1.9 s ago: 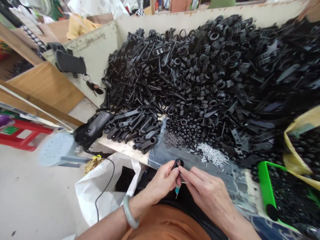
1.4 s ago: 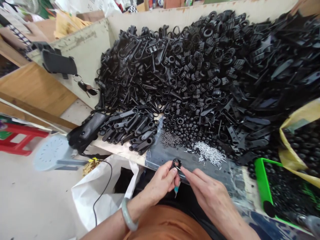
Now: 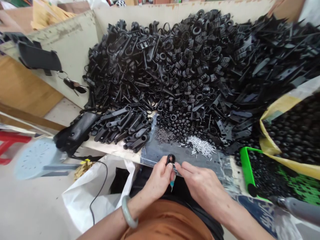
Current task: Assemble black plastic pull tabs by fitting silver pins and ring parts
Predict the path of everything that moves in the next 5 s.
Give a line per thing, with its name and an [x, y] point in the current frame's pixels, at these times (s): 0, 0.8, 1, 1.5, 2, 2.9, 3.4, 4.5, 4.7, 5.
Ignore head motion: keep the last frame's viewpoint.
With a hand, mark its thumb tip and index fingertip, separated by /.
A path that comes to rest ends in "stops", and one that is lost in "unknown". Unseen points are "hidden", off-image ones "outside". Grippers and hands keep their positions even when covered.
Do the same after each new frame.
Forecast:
black plastic pull tab with ring end: [170, 163] [158, 155] [164, 148] [170, 157] [166, 155] [174, 154] [171, 154] [177, 163] [176, 163] [178, 159]
flat black plastic cover plate: hidden hidden hidden [219, 126] [173, 164] [177, 158] [172, 155] hidden hidden hidden
thin metal pick tool: hidden hidden hidden [229, 120] hidden hidden hidden hidden [198, 169] [197, 165]
left hand: [174, 161]/[174, 166] [164, 159]/[163, 156] [172, 149]/[169, 148] [171, 151]/[175, 149] [176, 154]/[167, 144] [178, 152]/[176, 148] [176, 153]/[175, 149] [177, 169]/[180, 160] [177, 169]/[177, 157] [178, 166]/[180, 151]
right hand: [185, 173]/[173, 169] [208, 163]/[198, 157] [232, 127]/[230, 126] [214, 126]/[218, 126] [183, 168]/[171, 164] [181, 162]/[180, 156] [180, 163]/[178, 160] [176, 164]/[174, 164] [175, 163]/[173, 164] [176, 161]/[175, 159]

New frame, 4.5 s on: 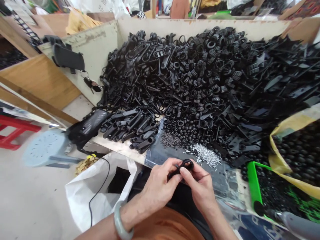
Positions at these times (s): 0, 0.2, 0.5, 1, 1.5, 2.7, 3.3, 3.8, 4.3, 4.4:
black plastic pull tab with ring end: [182, 169] [181, 168] [183, 165] [192, 162] [182, 163] hidden hidden hidden hidden hidden
ribbed black plastic ring: hidden hidden hidden hidden hidden hidden [205, 119] [211, 131] [173, 167] [173, 167]
thin metal pick tool: hidden [204, 177] [203, 173] [214, 173] hidden hidden hidden hidden hidden hidden
left hand: [182, 174]/[186, 165] [182, 174]/[183, 162] [183, 172]/[186, 156] [185, 170]/[187, 180] [176, 171]/[180, 174] [135, 126]/[137, 122] [174, 140]/[178, 141] [176, 131]/[180, 133] [151, 106]/[150, 103] [154, 106]/[152, 102]
right hand: [181, 169]/[179, 169] [180, 168]/[178, 169] [182, 166]/[180, 164] [191, 162]/[187, 161] [181, 165]/[177, 160] [158, 114]/[159, 108] [205, 121]/[205, 122] [214, 130]/[209, 130] [177, 166]/[173, 165] [178, 165]/[173, 165]

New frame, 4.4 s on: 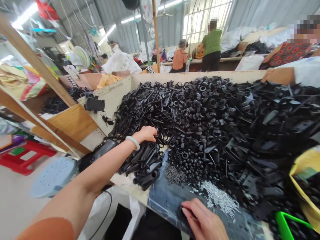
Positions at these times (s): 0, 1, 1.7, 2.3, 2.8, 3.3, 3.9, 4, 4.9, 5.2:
black plastic pull tab with ring end: [159, 139] [180, 227] [184, 234] [184, 239] outside outside outside outside [179, 215] [178, 215]
ribbed black plastic ring: [182, 211] [200, 224] [192, 224] [190, 233] outside outside hidden hidden [183, 212] [182, 210]
thin metal pick tool: hidden outside hidden hidden hidden outside hidden hidden [209, 217] [203, 215]
left hand: [159, 136]/[158, 132] [184, 212]/[192, 216] [187, 218]/[197, 233] outside outside outside outside outside [182, 225]/[181, 200] [186, 225]/[182, 214]
right hand: [186, 210]/[182, 208] [208, 224]/[202, 220] [202, 226]/[194, 223] outside/[193, 234] outside outside/[191, 232] outside outside [188, 212]/[181, 203] [187, 211]/[180, 201]

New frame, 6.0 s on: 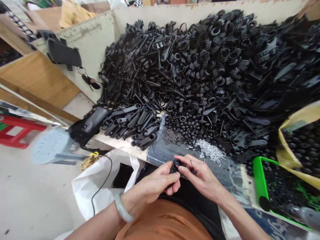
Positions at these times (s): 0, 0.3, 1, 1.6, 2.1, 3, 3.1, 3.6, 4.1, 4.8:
black plastic pull tab with ring end: [174, 169] [173, 172] [165, 143] [162, 149] [169, 149] [172, 155] [172, 154] [175, 157] [180, 159] [185, 172]
ribbed black plastic ring: [177, 164] [176, 165] hidden hidden hidden [173, 151] [173, 151] [177, 153] [182, 154] hidden
thin metal pick tool: [192, 167] [191, 167] hidden hidden hidden [205, 164] [206, 165] [206, 166] [208, 174] [210, 176]
small metal pin: hidden hidden hidden hidden hidden [184, 155] [184, 156] [186, 157] [191, 162] [192, 168]
left hand: [184, 175]/[182, 175] [184, 177]/[180, 179] [167, 146]/[166, 147] [164, 150]/[164, 155] [168, 151]/[170, 151] [185, 155]/[179, 162] [185, 155]/[179, 162] [188, 158]/[183, 162] [193, 160]/[182, 165] [195, 177]/[195, 175]
right hand: [181, 165]/[173, 158] [181, 168]/[173, 160] [189, 150]/[184, 151] [191, 151]/[185, 151] [187, 147]/[182, 148] [188, 156]/[185, 158] [188, 157]/[185, 158] [191, 158]/[187, 160] [195, 167]/[191, 162] [196, 169]/[192, 166]

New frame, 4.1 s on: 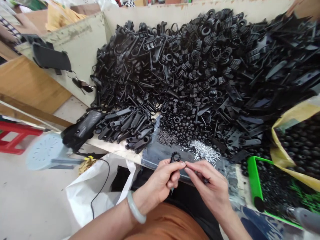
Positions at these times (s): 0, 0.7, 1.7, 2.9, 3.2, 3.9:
black plastic pull tab with ring end: [174, 162] [179, 176] [182, 167] [177, 164] stops
small metal pin: [186, 165] [186, 171] [185, 166] hidden hidden hidden
left hand: [187, 163]/[176, 168] [188, 180]/[189, 178] [186, 176]/[187, 171] [182, 164]/[182, 166] [182, 164]/[181, 166] [180, 164]/[178, 168]
right hand: [189, 170]/[185, 165] [190, 172]/[186, 169] [190, 172]/[185, 168] [195, 174]/[188, 159] [196, 177]/[182, 168] [191, 175]/[179, 169]

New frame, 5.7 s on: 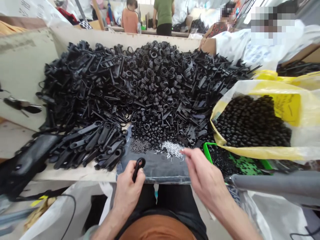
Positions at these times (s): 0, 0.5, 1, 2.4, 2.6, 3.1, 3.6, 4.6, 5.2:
black plastic pull tab with ring end: [138, 169] [145, 170] [148, 171] [148, 165] [148, 166] [149, 163] [144, 164] [85, 138] hidden
flat black plastic cover plate: hidden [189, 142] [165, 150] [151, 169] [152, 169] [152, 168] hidden hidden hidden
left hand: [144, 169]/[142, 170] [150, 162]/[150, 162] [150, 164]/[155, 162] [153, 164]/[153, 157] [154, 164]/[153, 158] [154, 163]/[156, 158] [153, 166]/[157, 165] [88, 134]/[89, 128] [124, 113]/[120, 109]
right hand: [189, 160]/[180, 153] [187, 140]/[189, 140] [164, 156]/[164, 153] [158, 177]/[154, 171] [159, 178]/[154, 172] [158, 178]/[154, 171] [164, 168]/[161, 165] [143, 121]/[146, 125] [150, 129]/[151, 132]

